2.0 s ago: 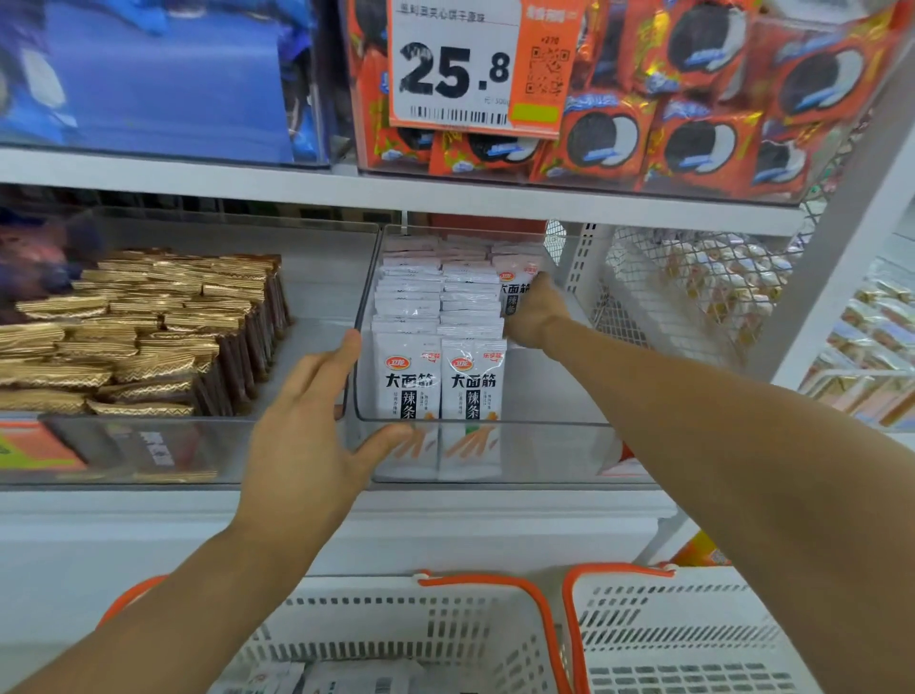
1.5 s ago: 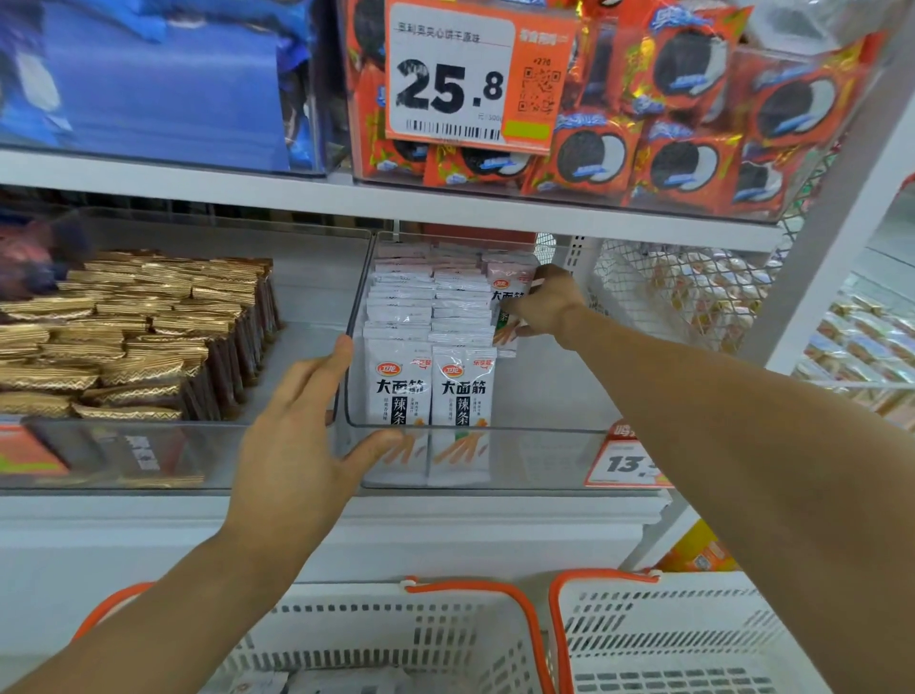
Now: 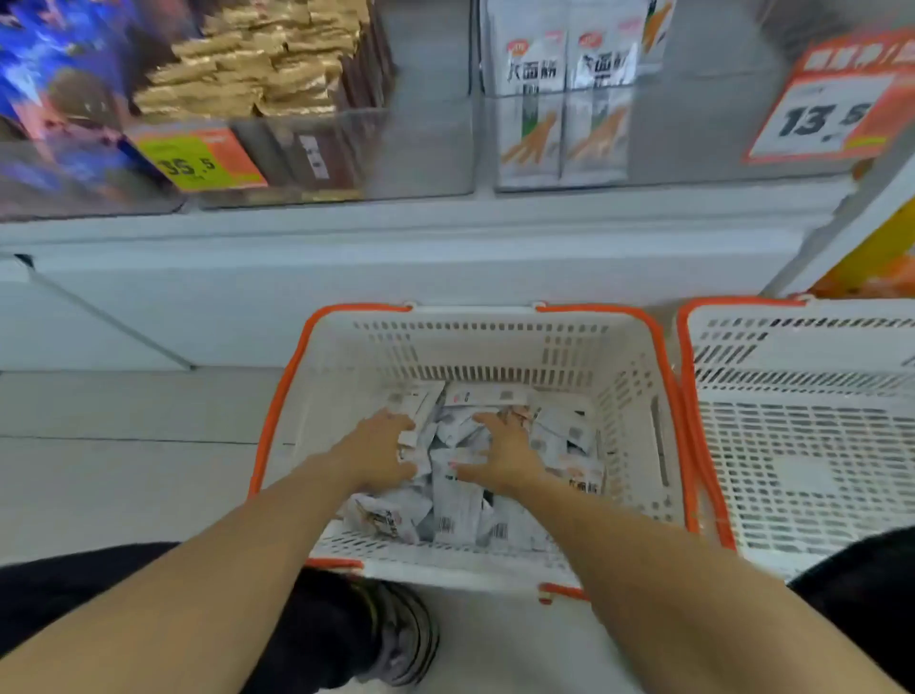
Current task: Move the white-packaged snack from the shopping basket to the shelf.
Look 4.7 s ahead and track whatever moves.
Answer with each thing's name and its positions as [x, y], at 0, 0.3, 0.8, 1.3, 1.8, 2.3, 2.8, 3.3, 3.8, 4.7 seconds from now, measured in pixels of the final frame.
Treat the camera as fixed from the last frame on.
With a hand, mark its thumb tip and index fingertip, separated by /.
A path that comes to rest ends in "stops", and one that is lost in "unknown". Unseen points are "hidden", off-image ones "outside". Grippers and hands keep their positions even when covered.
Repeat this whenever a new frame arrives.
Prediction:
bunch of white snack packets: [416, 408] [412, 415] [440, 418] [462, 455] [377, 491] [393, 452] [450, 478] [475, 496] [496, 487] [440, 474]
left hand: [418, 464]/[410, 425] [422, 427]/[399, 401] [434, 444]/[437, 426] [476, 476]/[481, 471] [389, 514]/[389, 503] [406, 451]/[417, 449] [470, 481]/[467, 477] [493, 503]/[486, 505] [508, 484]/[525, 484] [459, 462]/[448, 475]
right hand: [449, 468]/[477, 418] [457, 494]/[468, 461] [464, 414]/[473, 416] [472, 443]/[482, 434] [444, 500]/[461, 486] [447, 433]/[442, 422] [463, 503]/[471, 428] [587, 495]/[572, 473] [533, 458]/[533, 448] [519, 452]/[535, 468]

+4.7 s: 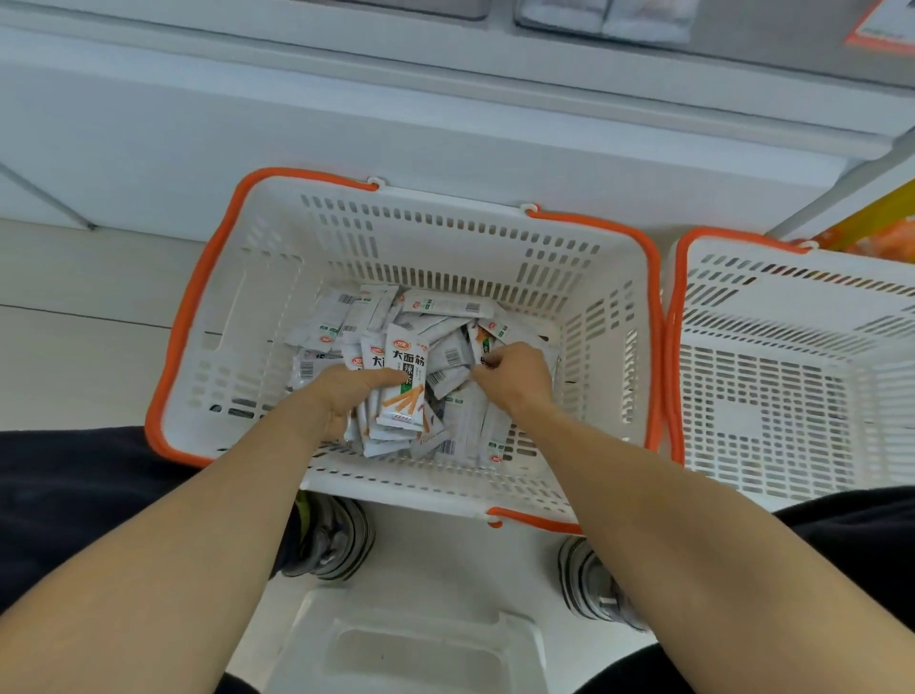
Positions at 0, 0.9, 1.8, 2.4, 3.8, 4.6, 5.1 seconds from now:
bunch of white snack packets: [393, 384] [436, 326] [478, 350] [485, 331] outside outside outside
left hand: [416, 374]/[402, 385] [462, 331]/[462, 328] [481, 340]/[503, 339] [518, 295]/[479, 299] outside outside [426, 400]/[422, 349]
right hand: [479, 370]/[493, 387] [466, 350]/[504, 306] [506, 314]/[504, 357] [484, 372]/[456, 346] outside outside [471, 412]/[495, 355]

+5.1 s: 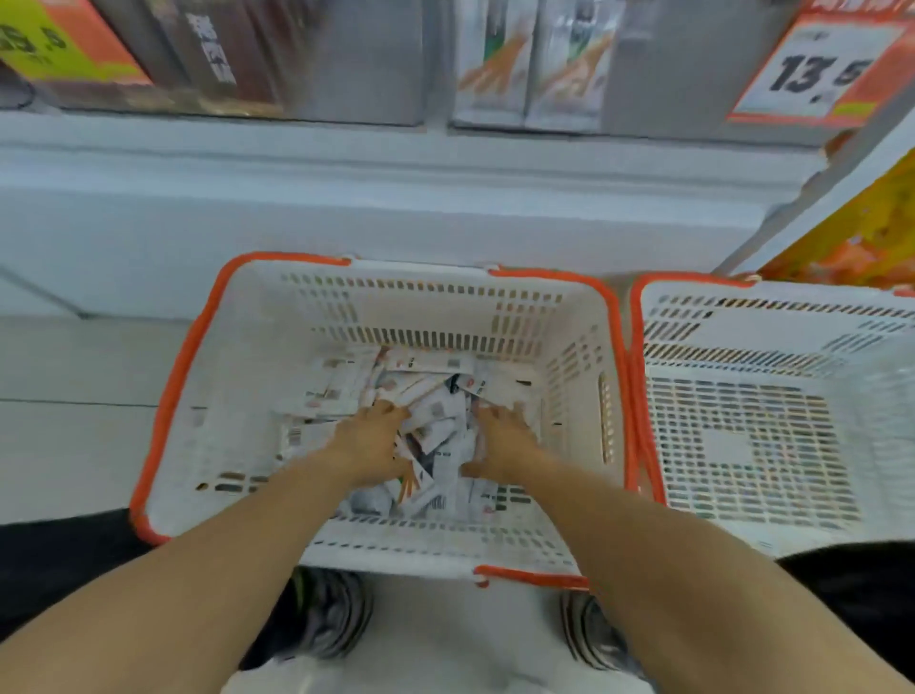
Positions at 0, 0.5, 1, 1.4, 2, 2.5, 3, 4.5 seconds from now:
bunch of white snack packets: hidden hidden [382, 436] [401, 403] [384, 387] [420, 445] [409, 453] [392, 420]
left hand: [411, 458]/[406, 407] [378, 450]/[384, 439] [377, 434]/[368, 426] [401, 403]/[418, 386] [375, 377]/[389, 367] [411, 480]/[404, 465] [426, 466]/[433, 469] [400, 433]/[415, 416]
right hand: [457, 466]/[478, 406] [472, 464]/[472, 424] [454, 424]/[476, 414] [398, 341]/[407, 373] [379, 414]/[380, 398] [440, 452]/[431, 420] [478, 411]/[504, 389] [444, 404]/[457, 363]

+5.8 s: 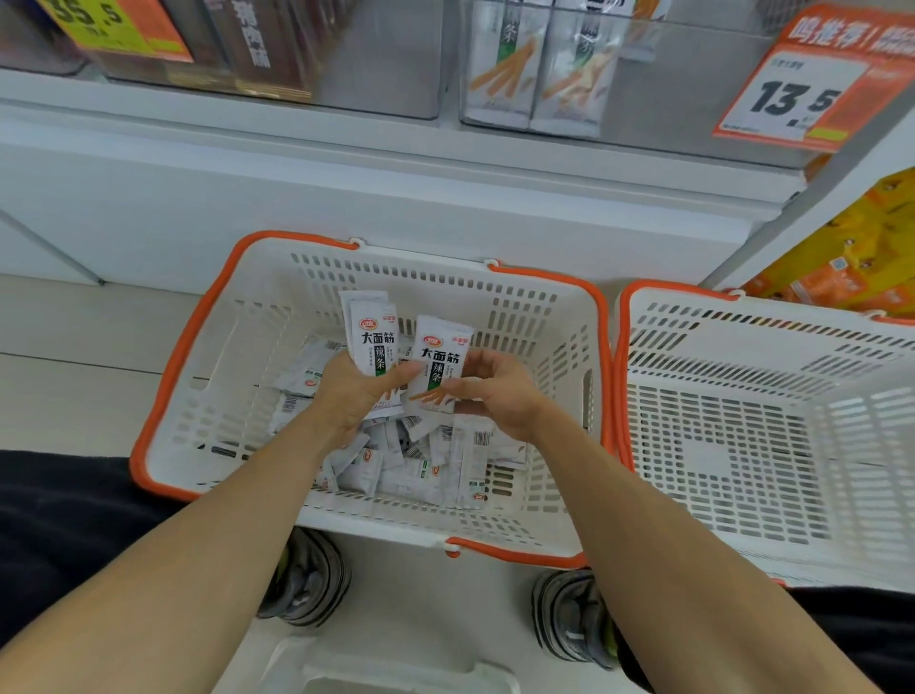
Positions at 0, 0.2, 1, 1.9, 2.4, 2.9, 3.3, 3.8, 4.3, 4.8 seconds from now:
bunch of white snack packets: [373, 348] [411, 358] [387, 352] [362, 356] [368, 404] [374, 418] [371, 429] [360, 388] [362, 383] [408, 388]
left hand: [417, 368]/[405, 352] [431, 380]/[426, 355] [404, 375]/[384, 364] [385, 346]/[397, 348] [395, 399]/[385, 398] [398, 406]/[390, 407] [396, 417]/[384, 423] [372, 369]/[390, 382] [375, 355]/[386, 372] [427, 398]/[428, 390]
right hand: [446, 389]/[449, 372] [444, 389]/[443, 373] [477, 445]/[474, 426] [391, 391]/[388, 388] [447, 410]/[450, 396] [465, 470]/[489, 445] [453, 452]/[471, 443] [388, 409]/[401, 394] [463, 434]/[438, 401] [433, 377]/[451, 370]

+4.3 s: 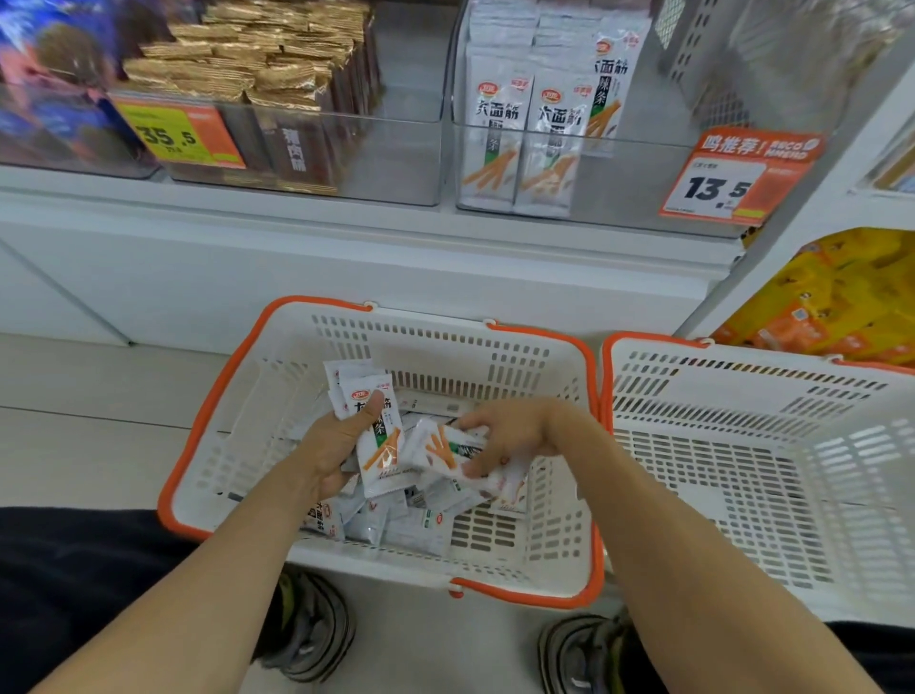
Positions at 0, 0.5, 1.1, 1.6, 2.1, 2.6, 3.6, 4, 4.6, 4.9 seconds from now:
bunch of white snack packets: [372, 426] [413, 430] [493, 329] [671, 38] [615, 111] [613, 100] [619, 106] [613, 101] [612, 142] [612, 142]
left hand: [384, 401]/[393, 417] [431, 436]/[432, 432] [495, 301]/[481, 293] [522, 154]/[445, 40] [519, 148]/[444, 31] [518, 146]/[440, 33] [514, 151]/[439, 41] [514, 154]/[439, 43] [513, 146]/[444, 45] [423, 309]/[428, 302]
right hand: [464, 472]/[441, 442] [436, 419]/[452, 415] [480, 339]/[459, 317] [642, 91]/outside [594, 145]/[619, 127] [581, 147]/[604, 127] [612, 124]/[625, 95] [606, 116]/[621, 124] [674, 40]/[669, 38] [457, 301]/[453, 290]

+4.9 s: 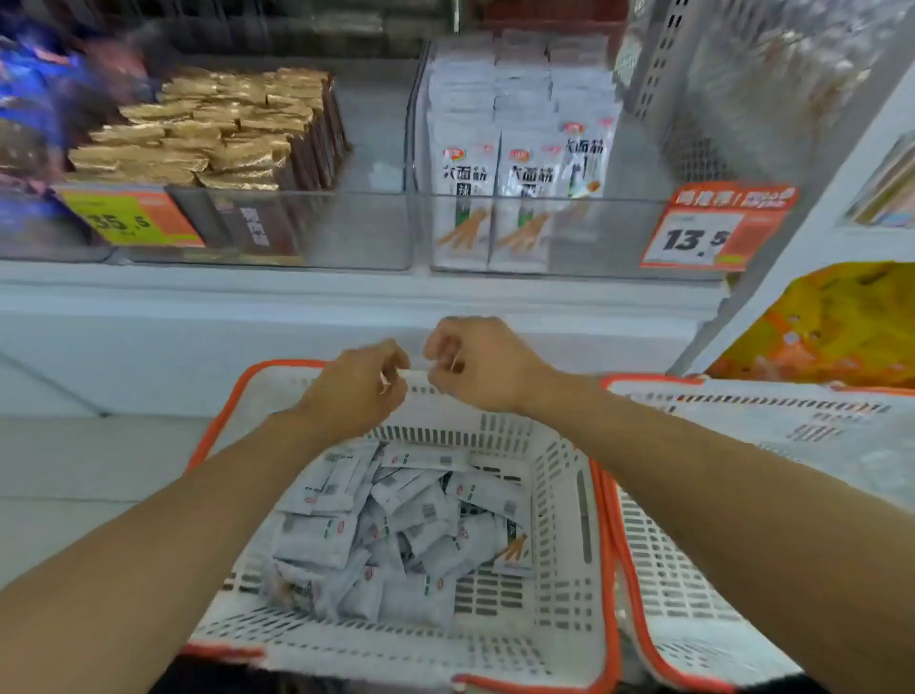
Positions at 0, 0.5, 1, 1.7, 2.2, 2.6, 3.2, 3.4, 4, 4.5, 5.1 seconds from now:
bunch of white snack packets: hidden [343, 476] [357, 491] [373, 527] [391, 545] [375, 509] [359, 491] [355, 499] [384, 517] [377, 498] [374, 499]
left hand: [403, 377]/[407, 368] [355, 523]/[332, 469] [350, 495]/[340, 504] [375, 515]/[383, 516] [390, 557]/[398, 543] [373, 510]/[384, 509] [378, 481]/[384, 487] [376, 506]/[377, 496] [396, 525]/[396, 519] [389, 499]/[394, 496] [385, 494]/[380, 495]
right hand: [437, 370]/[432, 358] [380, 539]/[389, 476] [400, 485]/[416, 504] [401, 532]/[399, 522] [425, 489]/[431, 465] [440, 517]/[463, 486] [370, 538]/[372, 497] [381, 522]/[376, 513] [460, 511]/[478, 501] [403, 510]/[407, 501] [451, 523]/[467, 504]

